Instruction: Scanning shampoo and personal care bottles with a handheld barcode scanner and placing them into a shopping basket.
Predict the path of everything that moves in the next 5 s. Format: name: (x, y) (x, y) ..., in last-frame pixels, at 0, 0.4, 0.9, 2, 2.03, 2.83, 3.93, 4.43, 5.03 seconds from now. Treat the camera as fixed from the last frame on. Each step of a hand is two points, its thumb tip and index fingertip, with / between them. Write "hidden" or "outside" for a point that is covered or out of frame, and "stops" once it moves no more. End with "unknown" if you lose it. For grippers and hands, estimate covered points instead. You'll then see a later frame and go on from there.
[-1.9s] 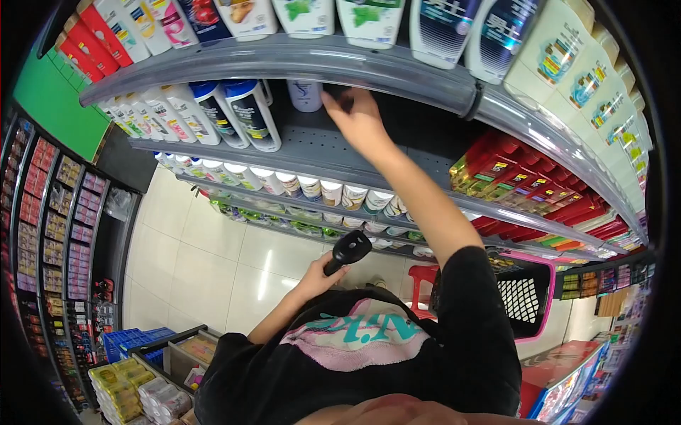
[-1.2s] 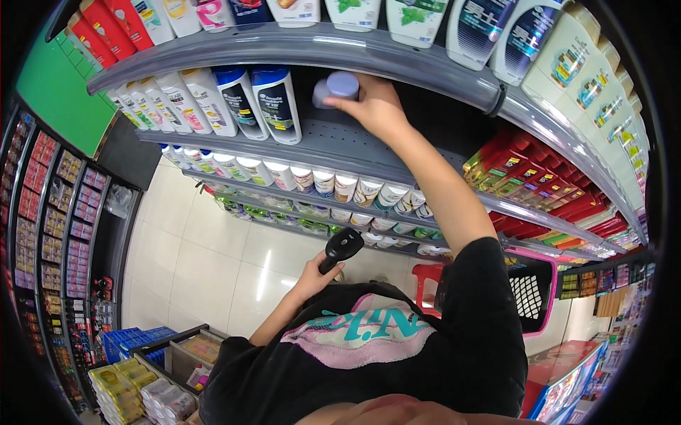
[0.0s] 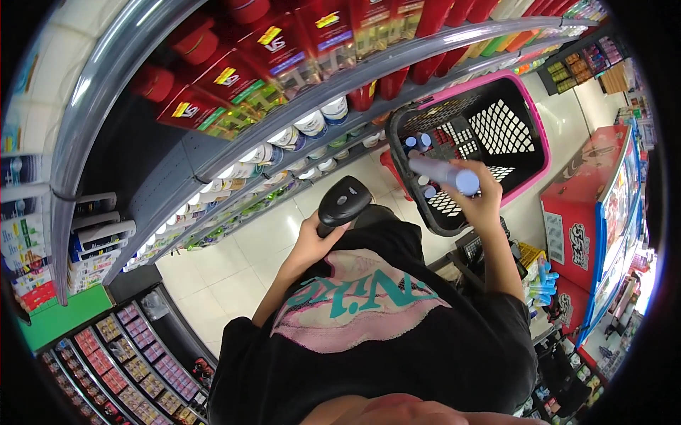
black handheld barcode scanner: (343, 204) (331, 207) (335, 214) (288, 219) (283, 221) (233, 258) (320, 210) (322, 203) (324, 215)
lavender bottle: (443, 174) (438, 160) (424, 164) hidden hidden hidden (427, 160) stops
white shampoo bottle with blue cap and dark label: (105, 232) (105, 232) (105, 232) (105, 232) (105, 232) (102, 235) (370, 226) (457, 166) (435, 180)
left hand: (347, 228)/(346, 213) (340, 226)/(335, 217) (344, 233)/(337, 224) (296, 240)/(290, 227) (292, 242)/(287, 230) (245, 270)/(239, 262) (322, 233)/(321, 219) (331, 224)/(327, 217) (335, 233)/(329, 227)
right hand: (446, 186)/(457, 164) (437, 162)/(447, 157) (422, 165)/(431, 167) (280, 184)/(265, 182) (258, 191)/(242, 188) (92, 245)/(80, 215) (399, 250)/(387, 232) (453, 167)/(465, 158) (431, 185)/(442, 178)

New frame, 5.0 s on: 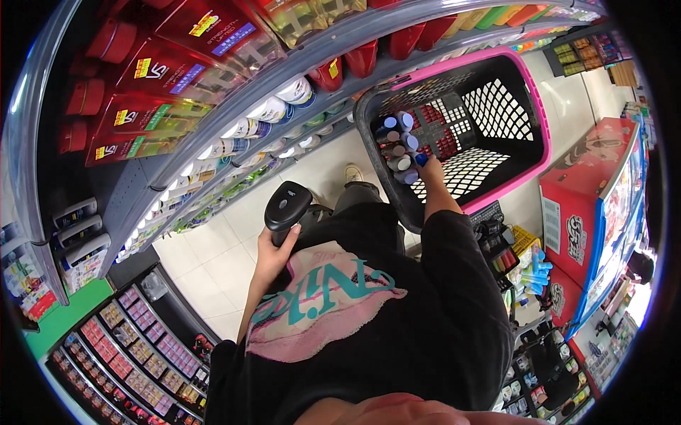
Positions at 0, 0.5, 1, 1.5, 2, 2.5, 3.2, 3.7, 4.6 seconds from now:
black handheld barcode scanner: (286, 209) (285, 206) (251, 213) (210, 249) (207, 254) (207, 234) (277, 191) (282, 198) (285, 208)
white shampoo bottle with blue cap and dark label: (85, 251) (85, 251) (85, 251) (85, 251) (85, 251) (185, 255) (450, 142) (427, 156) (426, 154)
left hand: (297, 229)/(293, 221) (294, 226)/(291, 215) (260, 235)/(255, 220) (223, 262)/(218, 253) (219, 266)/(216, 259) (218, 250)/(214, 241) (285, 216)/(284, 206) (293, 219)/(289, 209) (294, 228)/(289, 219)
right hand: (416, 166)/(429, 159) (424, 155)/(429, 151) (260, 206)/(267, 198) (90, 257)/(79, 238) (84, 264)/(72, 244) (207, 275)/(185, 282) (446, 150)/(461, 137) (427, 163)/(439, 148) (433, 163)/(439, 149)

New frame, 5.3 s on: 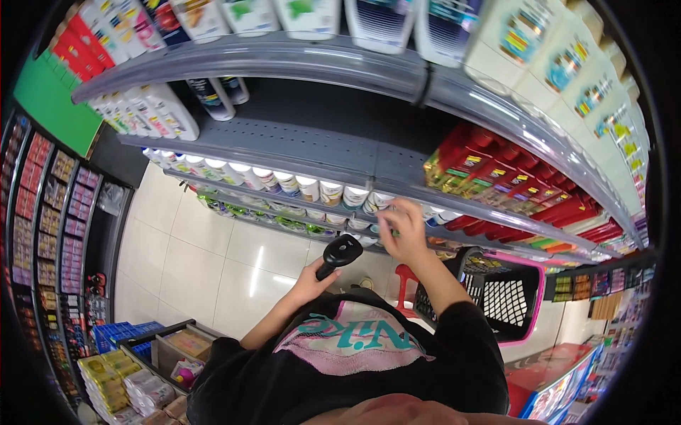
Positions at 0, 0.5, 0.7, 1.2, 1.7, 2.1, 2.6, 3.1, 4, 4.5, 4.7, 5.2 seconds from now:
black handheld barcode scanner: (340, 254) (275, 255) (265, 258) (276, 243) (333, 237) (406, 278) (391, 264) (385, 275) (380, 264) (308, 250) (277, 253) (253, 261)
white shampoo bottle with blue cap and dark label: (213, 99) (209, 95) (212, 94) (236, 138) (400, 270) (460, 306) (484, 288) (455, 279) hidden hidden hidden hidden
left hand: (339, 274)/(335, 264) (281, 273)/(278, 265) (273, 275)/(270, 268) (281, 263)/(278, 256) (331, 259)/(330, 252) (396, 294)/(398, 284) (389, 281)/(388, 274) (386, 294)/(378, 288) (378, 282)/(374, 271) (308, 270)/(305, 259) (281, 273)/(278, 266) (261, 277)/(257, 278)
right hand: (382, 220)/(382, 212) (205, 81)/(223, 60) (189, 73)/(211, 48) (257, 153)/(242, 125) (425, 305)/(419, 299) (457, 322)/(472, 309) (486, 288)/(491, 295) (451, 282)/(462, 283) (469, 271)/(469, 267) (282, 162)/(277, 134) (242, 95)/(253, 73) (212, 72)/(219, 49)

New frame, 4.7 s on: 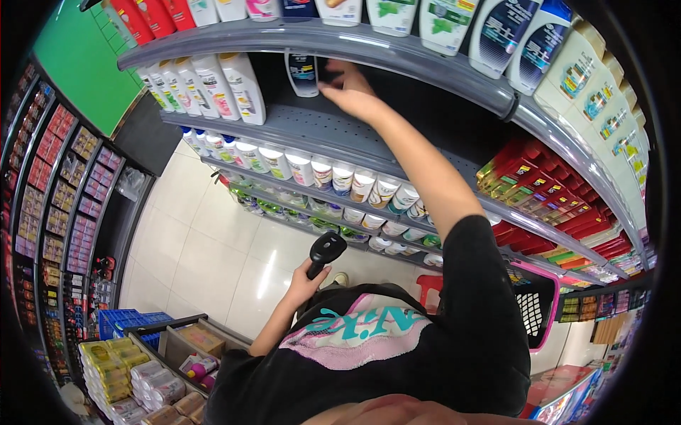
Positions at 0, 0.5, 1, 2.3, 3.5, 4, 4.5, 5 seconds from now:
black handheld barcode scanner: (327, 250) (299, 257) (323, 238) (440, 278) (439, 282) (438, 280) (405, 261) (322, 251)
white shampoo bottle with blue cap and dark label: (303, 74) (299, 76) (396, 188) (492, 300) (478, 299) (484, 296) stops
left hand: (329, 270)/(325, 262) (306, 273)/(302, 274) (328, 257)/(324, 255) (439, 295)/(434, 287) (440, 298)/(432, 292) (438, 296)/(432, 286) (402, 281)/(399, 268) (326, 272)/(322, 261)
right hand: (319, 89)/(328, 70) (287, 61)/(294, 40) (421, 223)/(405, 216) (479, 306)/(489, 303) (455, 312)/(459, 312) (468, 312)/(474, 310) (465, 250)/(460, 253) (252, 98)/(264, 71)

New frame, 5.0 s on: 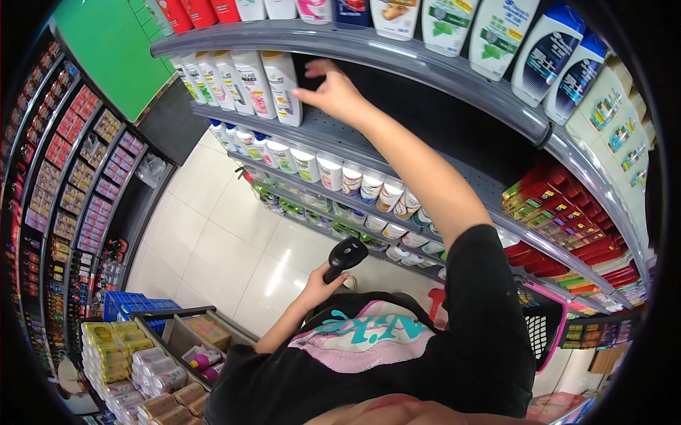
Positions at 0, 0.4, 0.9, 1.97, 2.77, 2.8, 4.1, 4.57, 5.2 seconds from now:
black handheld barcode scanner: (346, 256) (318, 260) (346, 241) (450, 283) (444, 287) (445, 287) (329, 244) (308, 245) (320, 237)
white shampoo bottle with gold cap: (284, 89) (286, 89) (422, 233) (506, 317) (492, 306) (492, 306) hidden hidden hidden
white shampoo bottle with pink label: (255, 85) (255, 85) (255, 85) (255, 85) (255, 85) (255, 85) (255, 85) (256, 85) (289, 128)
left hand: (348, 277)/(345, 266) (325, 278)/(321, 272) (348, 263)/(346, 257) (448, 301)/(443, 295) (443, 305)/(436, 300) (444, 304)/(437, 299) (332, 265)/(328, 257) (314, 263)/(311, 261) (326, 256)/(323, 250)
right hand: (294, 97)/(307, 72) (274, 85)/(287, 62) (443, 265)/(429, 261) (502, 322)/(512, 319) (492, 301)/(493, 306) (492, 303)/(494, 308) (291, 109)/(291, 95) (241, 73)/(262, 52) (295, 140)/(294, 109)

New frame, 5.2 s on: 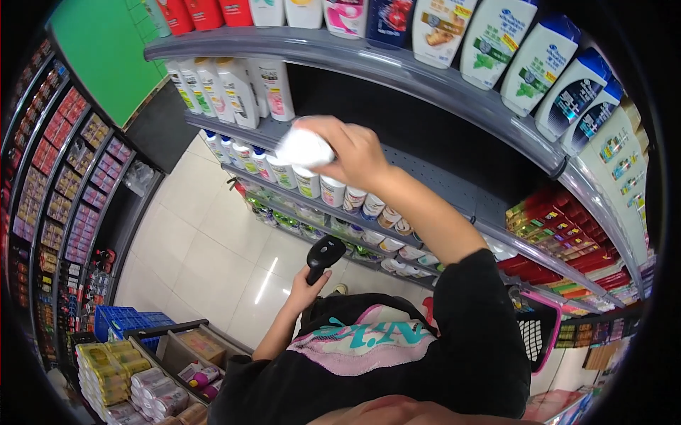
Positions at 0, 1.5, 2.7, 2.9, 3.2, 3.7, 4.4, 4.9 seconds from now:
black handheld barcode scanner: (323, 255) (462, 293) (449, 290) (441, 285) (397, 268) (312, 272) (313, 266) (412, 263)
white shampoo bottle with pink label: (303, 148) (491, 327) hidden hidden hidden hidden hidden hidden
white shampoo bottle with pink label: (277, 90) (277, 90) (277, 90) (277, 90) (277, 90) (276, 87) (335, 149) (458, 299)
left hand: (330, 274)/(326, 268) (462, 308)/(457, 304) (451, 307)/(446, 299) (438, 302)/(434, 291) (395, 289)/(392, 277) (323, 290)/(318, 284) (321, 283)/(316, 282) (407, 283)/(405, 278)
right hand: (309, 162)/(312, 128) (488, 329)/(498, 330) (505, 316)/(507, 315) (498, 303)/(500, 297) (435, 242)/(438, 232) (278, 80)/(293, 58) (347, 165)/(335, 144) (471, 322)/(463, 312)

